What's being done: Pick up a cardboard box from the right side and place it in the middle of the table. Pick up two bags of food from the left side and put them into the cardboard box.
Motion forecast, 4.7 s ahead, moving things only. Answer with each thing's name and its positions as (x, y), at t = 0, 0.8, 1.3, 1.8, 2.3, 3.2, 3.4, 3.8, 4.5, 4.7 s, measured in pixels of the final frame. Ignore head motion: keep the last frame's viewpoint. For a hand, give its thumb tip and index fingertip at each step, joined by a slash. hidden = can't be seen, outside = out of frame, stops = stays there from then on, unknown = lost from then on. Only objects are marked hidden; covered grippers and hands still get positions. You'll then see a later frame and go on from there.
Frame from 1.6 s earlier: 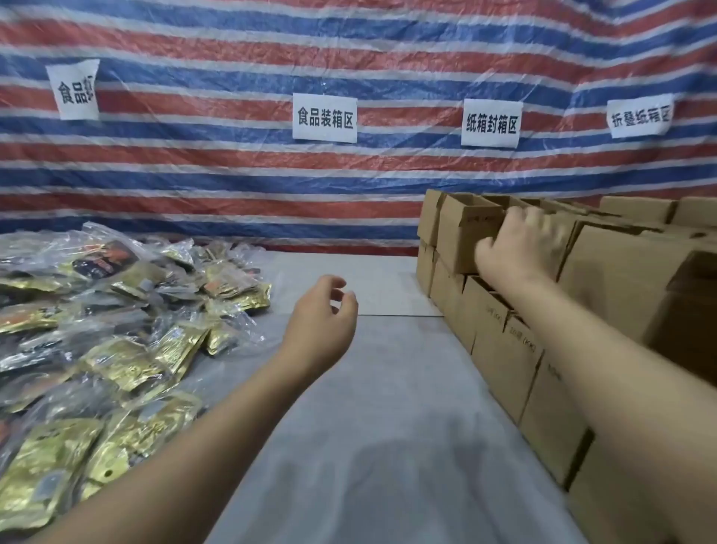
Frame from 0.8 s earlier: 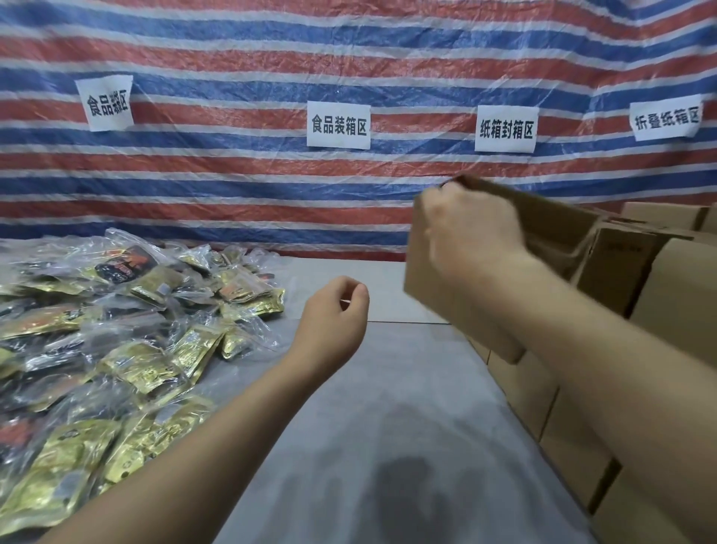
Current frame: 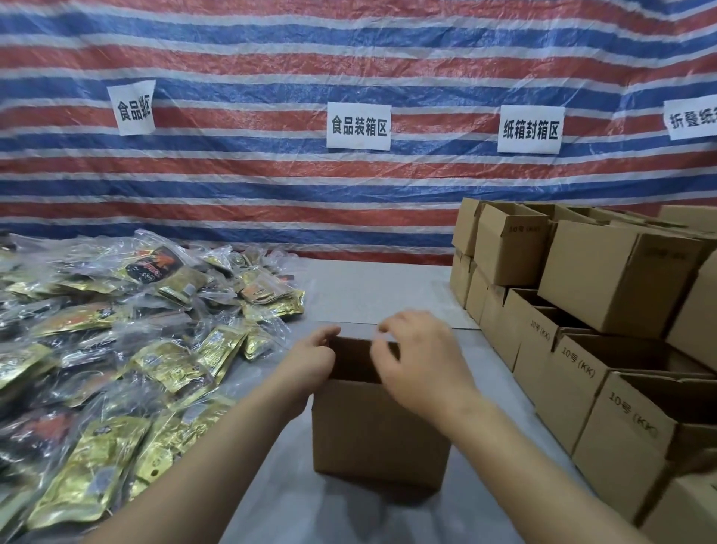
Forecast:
clear bag of gold food packets: (168, 365) (168, 365) (165, 354) (184, 348) (257, 244) (384, 251) (380, 273) (359, 324) hidden hidden
left hand: (321, 361)/(340, 329) (240, 349)/(231, 344) (201, 376)/(173, 342) (196, 352)/(168, 330) (279, 259)/(257, 225) (333, 245)/(347, 237) (337, 328)/(346, 329) (350, 346)/(356, 342) (361, 365)/(352, 332) (362, 364)/(351, 330)
right hand: (374, 333)/(376, 331) (399, 353)/(396, 328) (397, 353)/(395, 331) (393, 351)/(393, 339) (351, 249)/(359, 247) (387, 236)/(376, 236) (373, 272)/(375, 247) (363, 350)/(363, 342) (361, 400)/(355, 393) (354, 387)/(352, 395)

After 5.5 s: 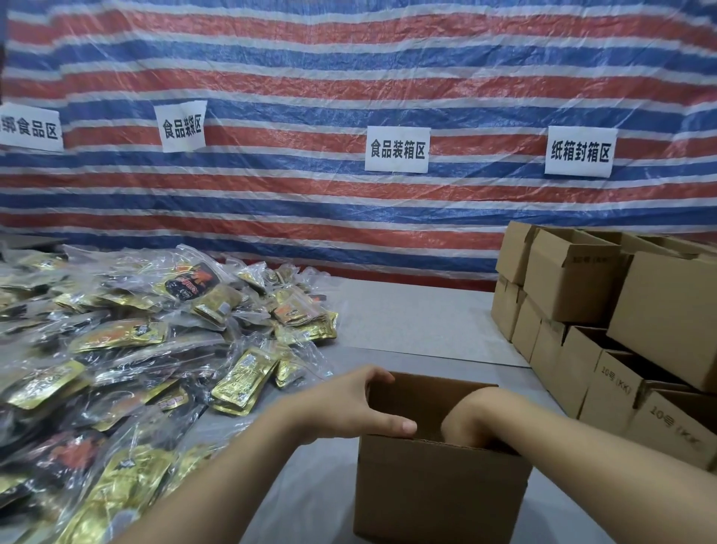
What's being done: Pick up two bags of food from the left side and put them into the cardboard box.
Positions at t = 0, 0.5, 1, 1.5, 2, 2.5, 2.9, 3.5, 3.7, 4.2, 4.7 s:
clear bag of gold food packets: (193, 466) (193, 466) (193, 466) (243, 491) (267, 404) (318, 347) (405, 292) (471, 296) (481, 303) (519, 314) (510, 396)
left hand: (414, 419)/(396, 372) (283, 383)/(272, 390) (283, 426)/(231, 439) (276, 458)/(256, 425) (263, 369)/(269, 379) (325, 319)/(316, 316) (405, 238)/(389, 247) (459, 235)/(459, 242) (471, 235)/(486, 250) (399, 404)/(405, 409) (417, 422)/(407, 381)
right hand: (444, 461)/(453, 469) (431, 385)/(437, 388) (430, 392)/(437, 387) (432, 396)/(440, 390) (434, 399)/(440, 393) (443, 381)/(448, 405) (446, 234)/(415, 239) (434, 281)/(427, 270) (444, 273)/(436, 277) (501, 287)/(455, 285) (431, 396)/(425, 357)

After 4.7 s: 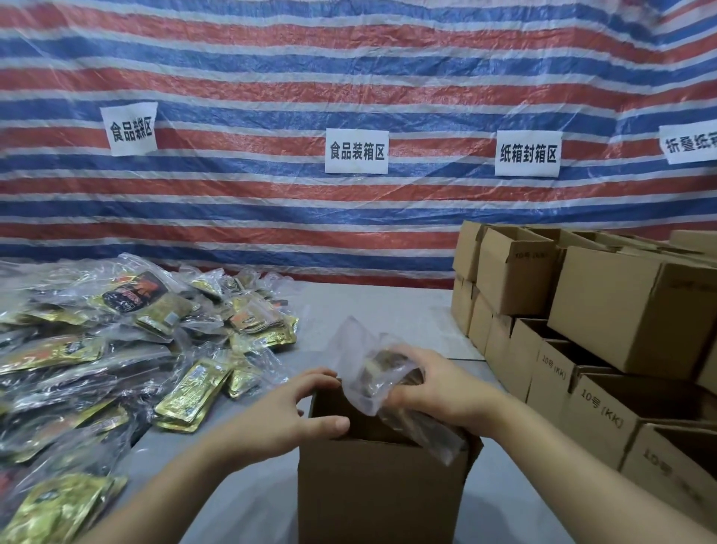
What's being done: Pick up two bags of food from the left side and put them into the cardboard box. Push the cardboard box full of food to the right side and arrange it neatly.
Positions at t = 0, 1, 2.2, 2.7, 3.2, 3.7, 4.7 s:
open brown cardboard box: (383, 471) (380, 469) (388, 449) (434, 356) (438, 337) stops
open brown cardboard box: (631, 311) (631, 311) (631, 311) (631, 311) (631, 311) (631, 311) (561, 265)
clear bag of gold food packets: (394, 390) (387, 432) (377, 401) hidden hidden hidden hidden
left hand: (356, 422)/(352, 381) (352, 429)/(347, 377) (351, 488)/(335, 413) (408, 374)/(391, 347) (419, 354)/(387, 332) (480, 334)/(486, 333) (519, 233)/(517, 247)
right hand: (372, 395)/(364, 357) (340, 431)/(344, 429) (399, 488)/(429, 434) (445, 371)/(466, 359) (452, 352)/(472, 350) (500, 334)/(496, 348) (598, 240)/(608, 230)

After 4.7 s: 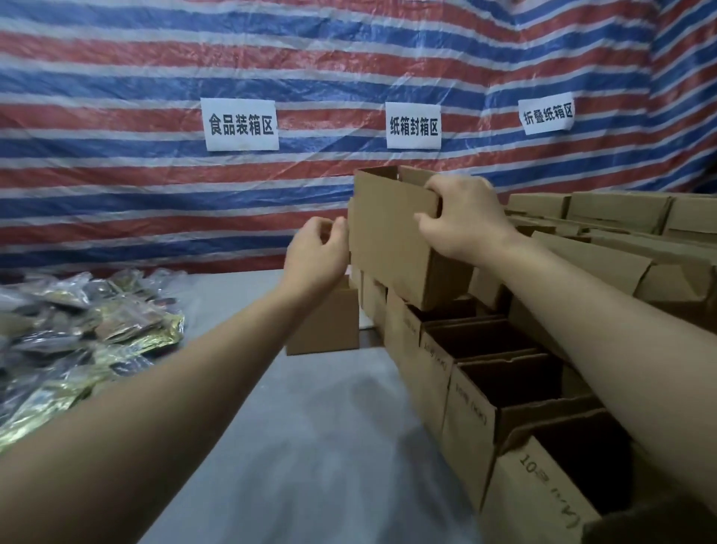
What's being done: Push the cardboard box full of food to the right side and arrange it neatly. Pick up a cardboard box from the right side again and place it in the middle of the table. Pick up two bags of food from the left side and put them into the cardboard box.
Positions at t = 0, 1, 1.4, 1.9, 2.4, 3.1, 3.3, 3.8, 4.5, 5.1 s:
open brown cardboard box: (409, 236) (214, 480) (215, 474) stops
clear bag of gold food packets: (47, 418) (47, 418) (47, 418) (68, 402) (65, 328) (217, 262) (252, 290) (177, 417) hidden hidden
left hand: (342, 212)/(346, 225) (118, 430)/(129, 379) (76, 373)/(91, 369) (75, 429)/(43, 415) (59, 345)/(59, 347) (196, 299)/(201, 272) (141, 335)/(161, 313) (119, 445)/(133, 377) (113, 450)/(148, 388) (116, 444)/(148, 382)
right hand: (410, 213)/(419, 203) (192, 363)/(203, 344) (181, 413)/(198, 376) (182, 417)/(199, 379) (162, 401)/(197, 378) (167, 271)/(189, 269) (225, 268)/(208, 280) (164, 438)/(178, 432) (176, 462)/(183, 458) (155, 374)/(165, 380)

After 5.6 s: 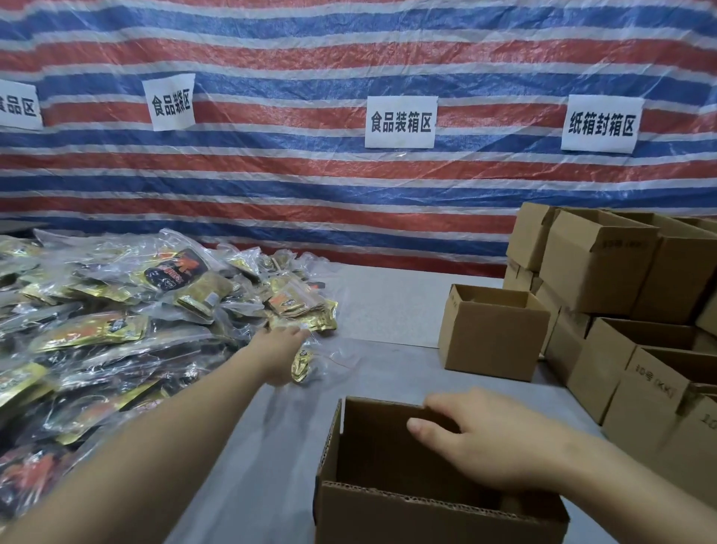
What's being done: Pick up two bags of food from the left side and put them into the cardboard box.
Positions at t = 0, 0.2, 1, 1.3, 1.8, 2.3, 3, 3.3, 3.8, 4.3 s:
open brown cardboard box: (437, 499) (437, 499) (437, 499) (437, 499) (437, 499) (437, 499) (432, 528) (428, 527) (430, 534) (434, 531)
clear bag of gold food packets: (300, 361) (298, 364) (316, 249) (388, 251) (465, 304) (474, 405) (375, 457) (367, 452) (365, 455) (384, 473)
left hand: (279, 366)/(305, 324) (283, 379)/(305, 338) (338, 245)/(336, 246) (434, 162)/(419, 224) (493, 232)/(463, 260) (380, 471)/(382, 391) (396, 501)/(385, 393) (399, 489)/(370, 412) (392, 527)/(367, 398) outside/(372, 379)
right hand: (401, 417)/(415, 429) (399, 370)/(428, 427) (384, 278)/(388, 283) (374, 214)/(363, 225) (416, 285)/(434, 239) (438, 409)/(427, 347) (384, 503)/(394, 492) (379, 495)/(385, 488) (374, 498)/(362, 480) (376, 496)/(411, 488)

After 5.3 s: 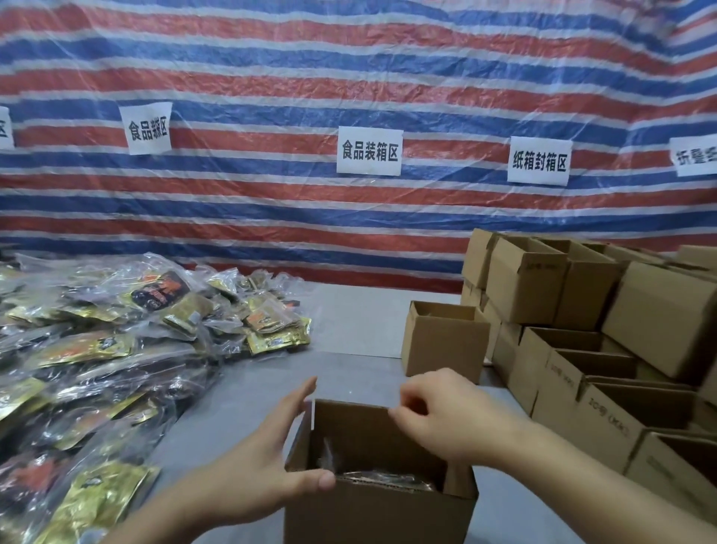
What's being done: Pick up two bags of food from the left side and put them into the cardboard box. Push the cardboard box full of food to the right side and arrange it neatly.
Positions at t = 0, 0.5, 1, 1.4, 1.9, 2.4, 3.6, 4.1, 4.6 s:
open brown cardboard box: (381, 488) (415, 462) (454, 389) (455, 364) (455, 353) (453, 351) (468, 346) stops
left hand: (334, 477)/(320, 371) (383, 482)/(358, 413) (437, 392)/(418, 365) (445, 362)/(421, 336) (444, 353)/(421, 326) (444, 352)/(420, 322) (474, 350)/(472, 351) (681, 357)/(684, 361) outside
right hand: (380, 406)/(399, 423) (440, 482)/(453, 412) (471, 386)/(485, 375) (468, 359)/(480, 351) (469, 349)/(479, 341) (468, 348)/(478, 340) (491, 351)/(491, 364) outside outside

